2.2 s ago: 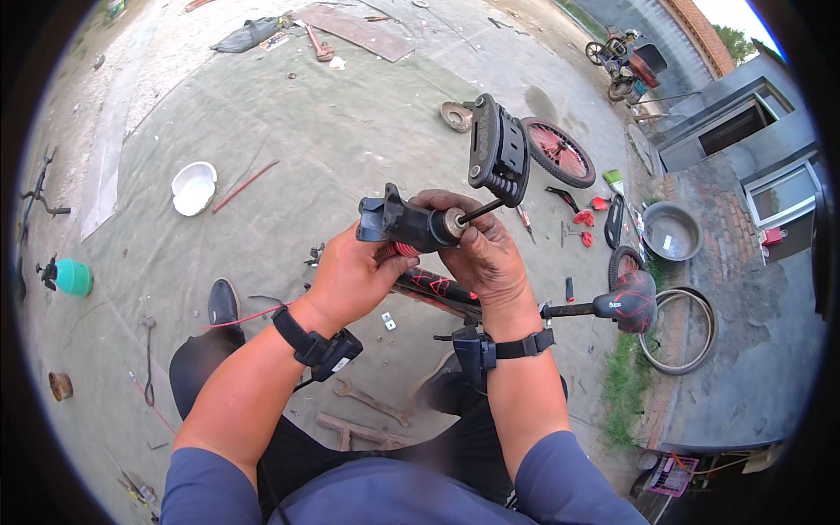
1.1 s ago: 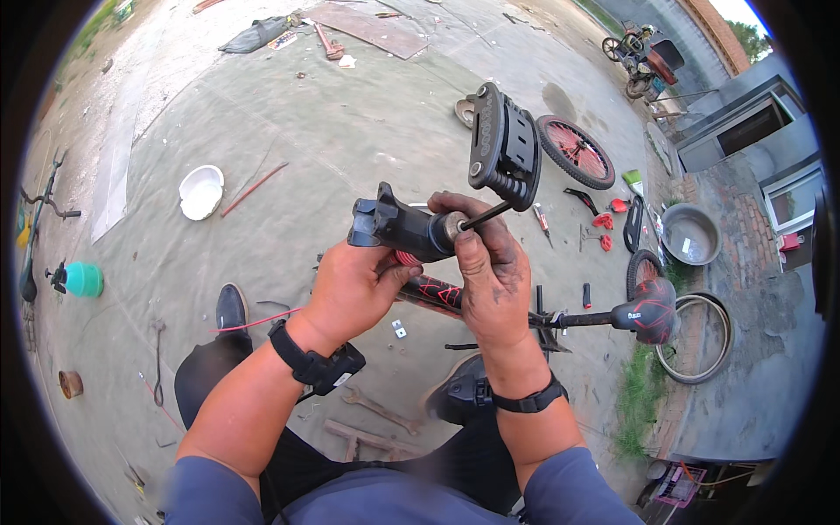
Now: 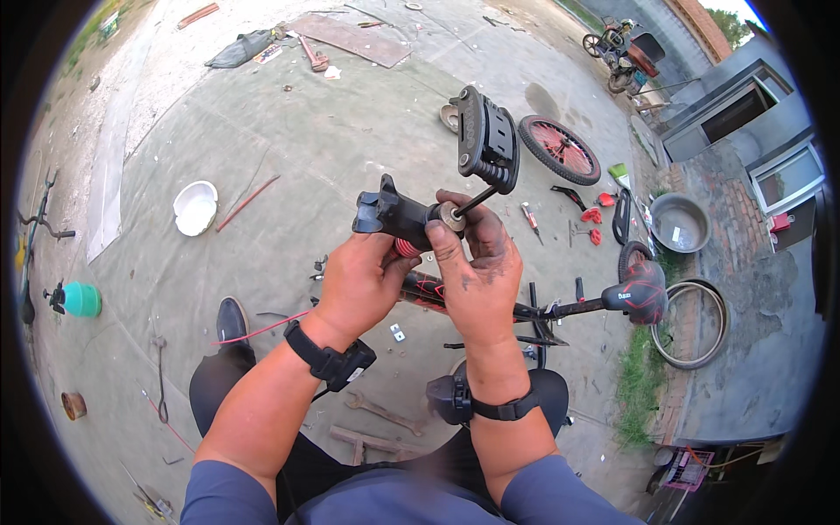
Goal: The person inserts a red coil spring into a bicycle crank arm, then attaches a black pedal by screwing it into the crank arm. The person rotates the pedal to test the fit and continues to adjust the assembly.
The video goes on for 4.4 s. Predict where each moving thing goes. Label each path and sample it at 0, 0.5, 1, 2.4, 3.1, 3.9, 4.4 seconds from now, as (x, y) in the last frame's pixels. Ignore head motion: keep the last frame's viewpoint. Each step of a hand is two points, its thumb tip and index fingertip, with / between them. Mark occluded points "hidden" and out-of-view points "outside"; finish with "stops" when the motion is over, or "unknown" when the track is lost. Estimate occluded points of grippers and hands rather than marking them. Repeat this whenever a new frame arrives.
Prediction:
black folding hex multi-tool: (487, 139) (484, 140) (440, 188) (443, 191) (427, 171) (403, 172) (413, 196)
black bicycle stem with round metal cap: (406, 217) (407, 218) (406, 232) (403, 233) (404, 222) (384, 223) (390, 217)
left hand: (412, 260)/(401, 252) (403, 260)/(400, 249) (412, 263)/(401, 255) (412, 264)/(402, 253) (402, 256)/(404, 230) (393, 251)/(396, 230) (395, 254)/(398, 222)
right hand: (438, 222)/(456, 194) (464, 190)/(502, 132) (469, 218)/(471, 154) (445, 241)/(453, 206) (462, 228)/(452, 194) (400, 202)/(422, 190) (406, 219)/(427, 193)

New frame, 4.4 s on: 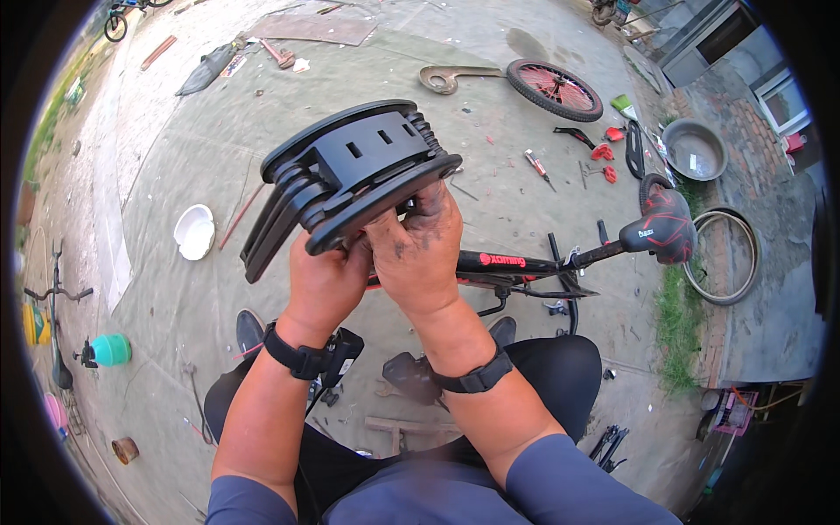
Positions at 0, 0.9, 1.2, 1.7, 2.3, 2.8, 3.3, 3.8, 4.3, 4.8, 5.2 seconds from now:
black folding hex multi-tool: (361, 171) (446, 92) (497, 142) (492, 132) (489, 136) (484, 130) (482, 123) (482, 120) (491, 117) (476, 189) (316, 80)
black bicycle stem with round metal cap: (348, 199) (358, 185) (358, 185) (357, 186) (354, 191) (349, 186) (347, 184) (354, 185) (365, 182) (371, 179) (372, 179)
left hand: (370, 235)/(365, 201) (375, 231)/(371, 199) (375, 233)/(370, 200) (374, 235)/(369, 199) (375, 239)/(369, 202) (373, 234)/(367, 203) (374, 229)/(367, 205) (378, 230)/(370, 197) (382, 229)/(371, 203) (387, 226)/(371, 209) (389, 225)/(373, 210)
right hand: (358, 197)/(378, 163) (379, 189)/(386, 154) (375, 193)/(385, 162) (373, 192)/(384, 163) (369, 198)/(376, 172) (368, 192)/(377, 164) (367, 192)/(375, 160) (425, 204)/(426, 128) (563, 186)/(526, 130) (532, 241)/(520, 162) (400, 144)/(331, 132)

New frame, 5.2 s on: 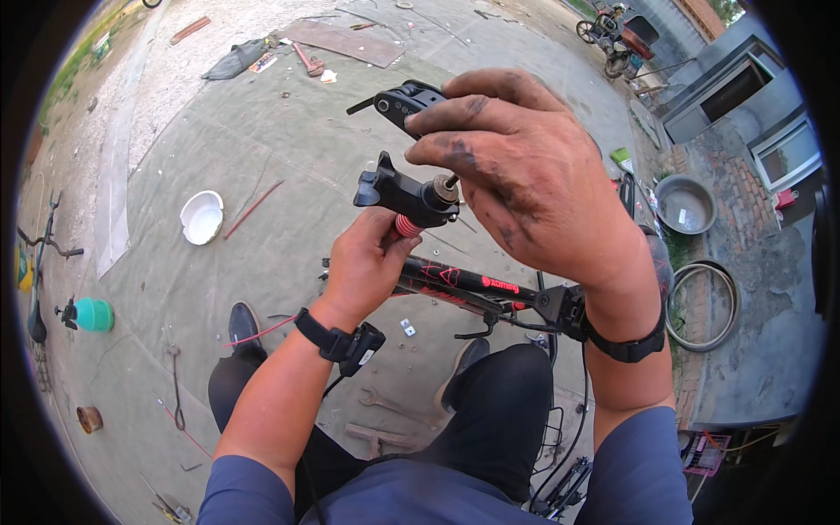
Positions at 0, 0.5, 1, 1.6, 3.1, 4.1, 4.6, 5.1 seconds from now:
black folding hex multi-tool: (417, 110) (441, 124) (449, 124) (451, 121) (445, 120) (446, 120) (434, 123) (409, 123)
black bicycle stem with round metal cap: (406, 197) (405, 197) (408, 200) (404, 200) (397, 194) (398, 195) (390, 204) (374, 203)
left hand: (414, 239)/(402, 224) (411, 242)/(400, 227) (413, 244)/(402, 227) (411, 247)/(404, 225) (403, 245)/(402, 219) (406, 244)/(402, 220) (400, 246)/(399, 221) (381, 242)/(386, 222)
right hand: (468, 173)/(424, 154) (489, 125)/(431, 117) (491, 159)/(443, 107) (436, 222)/(432, 181) (417, 205)/(431, 178) (435, 203)/(427, 174) (454, 211)/(424, 174) (383, 212)/(412, 178)

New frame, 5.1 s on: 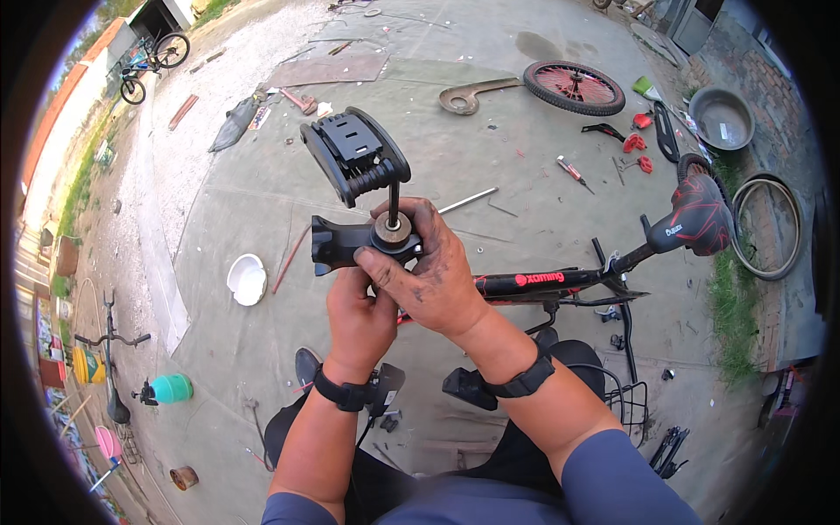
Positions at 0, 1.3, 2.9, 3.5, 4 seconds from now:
black folding hex multi-tool: (354, 155) (339, 153) (352, 149) (358, 142) (370, 140)
black bicycle stem with round metal cap: (360, 244) (332, 244) (359, 250) (362, 245) (365, 236)
right hand: (359, 258)/(381, 210) (350, 218)/(372, 213) (407, 206)/(363, 212) (391, 225)/(377, 194) (374, 229)/(390, 197)

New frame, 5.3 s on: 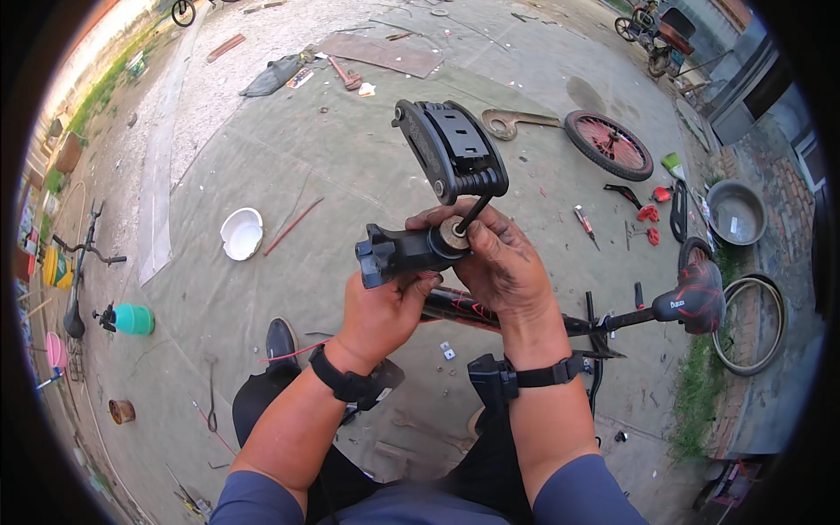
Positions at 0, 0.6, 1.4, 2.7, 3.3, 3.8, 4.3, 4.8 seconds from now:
black folding hex multi-tool: (451, 150) (453, 147) (445, 145) (438, 148) (443, 147) (455, 147) (488, 165) (519, 176)
black bicycle stem with round metal cap: (409, 251) (410, 246) (407, 245) (401, 238) (405, 238) (419, 236) (426, 240) (426, 239)
right hand: (481, 233)/(441, 206) (475, 248)/(434, 204) (430, 247)/(431, 209) (435, 235)/(428, 210) (438, 242)/(434, 202) (526, 174)/(423, 140) (518, 202)/(449, 141) (503, 233)/(507, 154)

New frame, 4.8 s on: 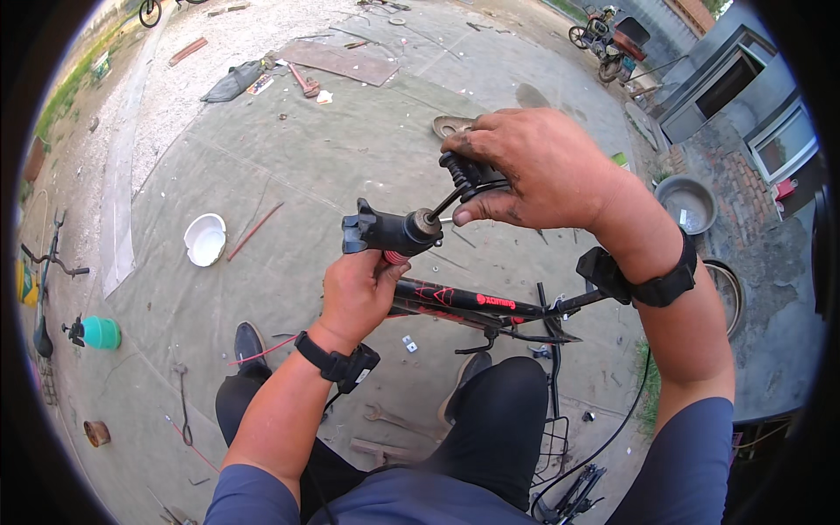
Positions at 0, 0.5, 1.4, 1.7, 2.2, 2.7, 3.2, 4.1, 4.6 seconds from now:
black folding hex multi-tool: (475, 171) (490, 193) (518, 252) (478, 275) (440, 283) (476, 264) (474, 287) (426, 291) (428, 288)
black bicycle stem with round metal cap: (391, 231) (394, 226) (396, 229) (392, 231) (386, 233) (386, 234) (387, 230) (378, 232) (391, 213)
red coil spring: (395, 257) (396, 253) (398, 256) (396, 256) (389, 260) (390, 261) (390, 258) (377, 263) (383, 259)
left hand: (401, 264)/(395, 256) (398, 262)/(392, 251) (400, 266)/(395, 260) (403, 267)/(395, 258) (402, 273)/(395, 251) (405, 272)/(397, 250) (407, 265)/(398, 248) (386, 273)/(387, 244) (392, 270)/(389, 234)
right hand: (463, 218)/(465, 153) (444, 212)/(498, 188) (512, 210)/(492, 207) (439, 257)/(442, 216) (407, 261)/(417, 220) (435, 244)/(430, 207) (441, 260)/(436, 214) (394, 260)/(399, 223) (403, 244)/(410, 208)

